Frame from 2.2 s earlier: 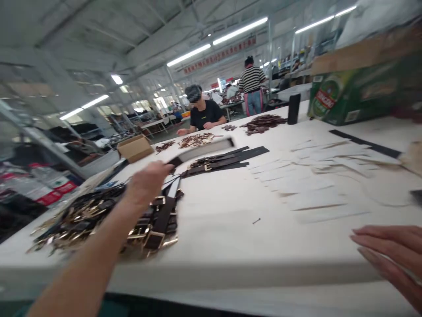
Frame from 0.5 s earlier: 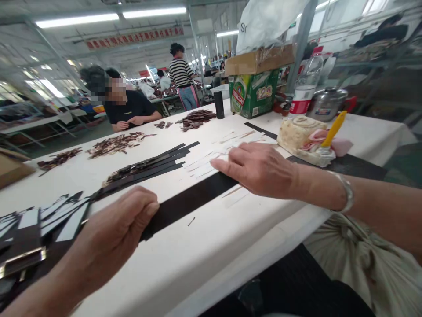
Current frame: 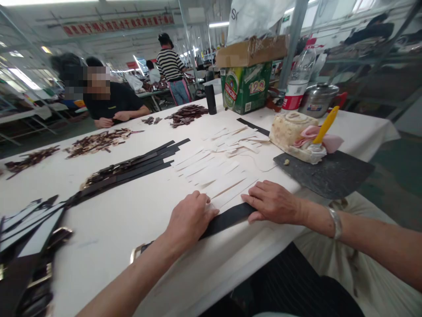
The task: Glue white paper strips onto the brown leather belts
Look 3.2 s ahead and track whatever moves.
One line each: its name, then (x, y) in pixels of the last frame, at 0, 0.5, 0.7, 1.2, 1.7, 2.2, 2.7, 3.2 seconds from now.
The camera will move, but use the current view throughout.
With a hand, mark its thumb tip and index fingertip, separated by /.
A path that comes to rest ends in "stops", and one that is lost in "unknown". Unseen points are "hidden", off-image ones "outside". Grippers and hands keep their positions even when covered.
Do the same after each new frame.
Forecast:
white paper strip: (231, 195) (238, 187) (242, 186) (271, 198) (222, 207) (219, 220) (218, 221) (222, 219)
left hand: (212, 210)/(208, 206) (218, 206)/(215, 207) (229, 200)/(221, 201) (256, 235)/(242, 237) (189, 224)/(193, 224) (199, 232)/(203, 230) (199, 231)/(209, 227) (194, 236)/(212, 225)
right hand: (248, 223)/(244, 199) (269, 203)/(262, 196) (275, 204)/(267, 213) (287, 189)/(287, 184) (243, 214)/(232, 212) (232, 219)/(226, 221) (233, 219)/(227, 223) (235, 217)/(232, 220)

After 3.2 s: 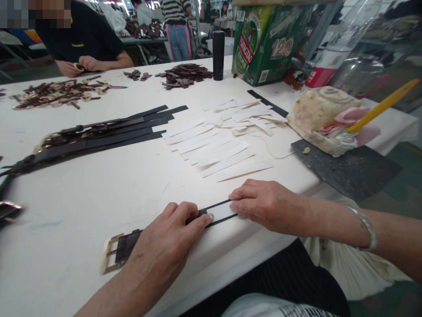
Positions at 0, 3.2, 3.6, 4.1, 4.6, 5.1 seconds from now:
brown leather belt with gold buckle: hidden (99, 136) (114, 57) (220, 213) (221, 208) (179, 242)
white paper strip: hidden (241, 173) (241, 173) (241, 173) (254, 166) (305, 158)
left hand: (188, 228)/(212, 217) (38, 147)/(31, 137) unknown

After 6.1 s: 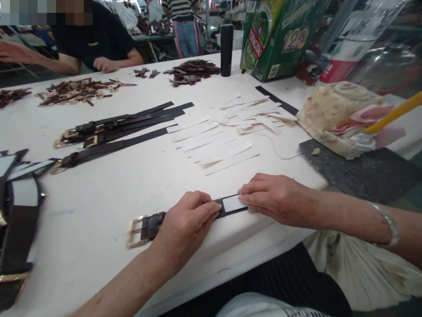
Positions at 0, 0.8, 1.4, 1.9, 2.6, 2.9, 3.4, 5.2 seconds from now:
brown leather belt with gold buckle: (220, 208) (220, 203) (225, 201) (228, 199) (228, 203) (242, 205) (246, 211) hidden
white paper strip: (236, 203) (235, 203) (242, 199) (249, 196) (247, 197) (257, 194) (268, 190) hidden
left hand: (213, 213)/(221, 208) (213, 214)/(228, 205) (206, 214)/(228, 206) (201, 213)/(228, 206) (205, 214)/(228, 205) (245, 215)/(242, 216) (251, 203)/(252, 208) (86, 161)/(80, 154)
right hand: (251, 206)/(245, 208) (252, 203)/(247, 209) (267, 199)/(260, 200) (288, 190)/(282, 193) (273, 206)/(267, 202) (294, 199)/(286, 196) (291, 200)/(288, 195) unknown

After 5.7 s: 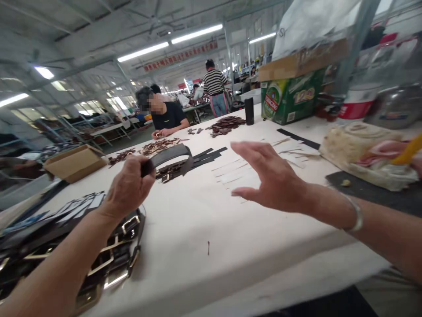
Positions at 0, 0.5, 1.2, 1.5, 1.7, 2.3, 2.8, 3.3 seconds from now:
brown leather belt with gold buckle: (168, 154) (240, 227) (259, 222) (266, 222) (266, 222) (266, 222) (260, 222) (259, 220)
white paper strip: (263, 193) (263, 193) (259, 192) (283, 186) (305, 196) (278, 217) (274, 223) (273, 223)
left hand: (154, 174)/(151, 161) (228, 231)/(222, 220) (245, 200)/(240, 204) (271, 209)/(260, 215) (295, 226)/(281, 233) (257, 226)/(264, 227) (257, 227)/(259, 225) (255, 228)/(269, 224)
right hand: (236, 194)/(234, 153) (286, 225)/(276, 201) (299, 212)/(291, 204) (313, 189)/(306, 186) (325, 182)/(321, 180) (295, 221)/(284, 217) (287, 225)/(279, 222) (285, 224)/(280, 224)

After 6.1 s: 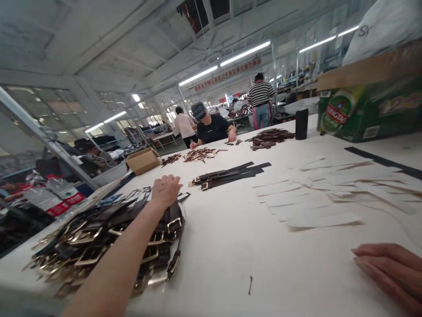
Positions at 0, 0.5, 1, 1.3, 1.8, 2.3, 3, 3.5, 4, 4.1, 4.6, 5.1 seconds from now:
brown leather belt with gold buckle: hidden (223, 172) (219, 148) (323, 176) (313, 266) (328, 269) (328, 269) (323, 271) (323, 272) (322, 271) (316, 267) (315, 265)
white paper strip: hidden hidden hidden hidden (325, 213) (366, 210) (376, 254) (352, 274) (348, 273) (348, 273) (349, 274) (367, 275)
left hand: (181, 186)/(177, 182) (215, 178)/(213, 175) (217, 157)/(210, 156) (316, 214)/(279, 188) (297, 226)/(293, 207) (342, 228)/(317, 212) (315, 255)/(321, 261) (319, 271)/(323, 269) (320, 270)/(329, 268) (320, 269)/(333, 269) (313, 272)/(337, 275) (308, 269)/(334, 274)

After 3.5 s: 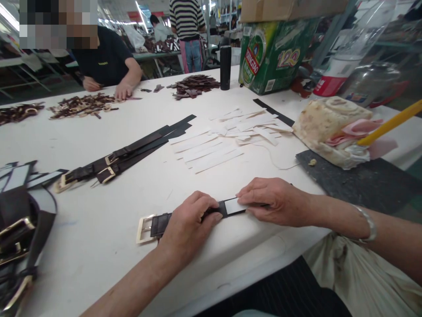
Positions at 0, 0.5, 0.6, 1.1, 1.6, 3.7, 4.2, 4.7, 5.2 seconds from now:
white paper strip: (237, 205) (236, 205) (235, 206) (237, 204) (246, 201) hidden hidden hidden hidden
brown leather belt with gold buckle: hidden hidden hidden hidden hidden (144, 152) (175, 113) (201, 227) (214, 224)
white paper strip: hidden hidden hidden hidden hidden hidden hidden (209, 158) (219, 154)
left hand: (216, 214)/(219, 211) (217, 213)/(224, 208) (217, 213)/(226, 208) (213, 216)/(229, 209) (210, 215)/(228, 209) (130, 155)/(122, 153) (115, 144)/(115, 117) (183, 189)/(179, 180) (205, 167)/(198, 179)
right hand: (253, 207)/(243, 210) (251, 206)/(244, 213) (250, 205)/(244, 212) (251, 204)/(246, 208) (276, 198)/(269, 200) (247, 199)/(239, 197) (223, 147)/(253, 48) (247, 230)/(239, 203) (263, 175)/(253, 174)

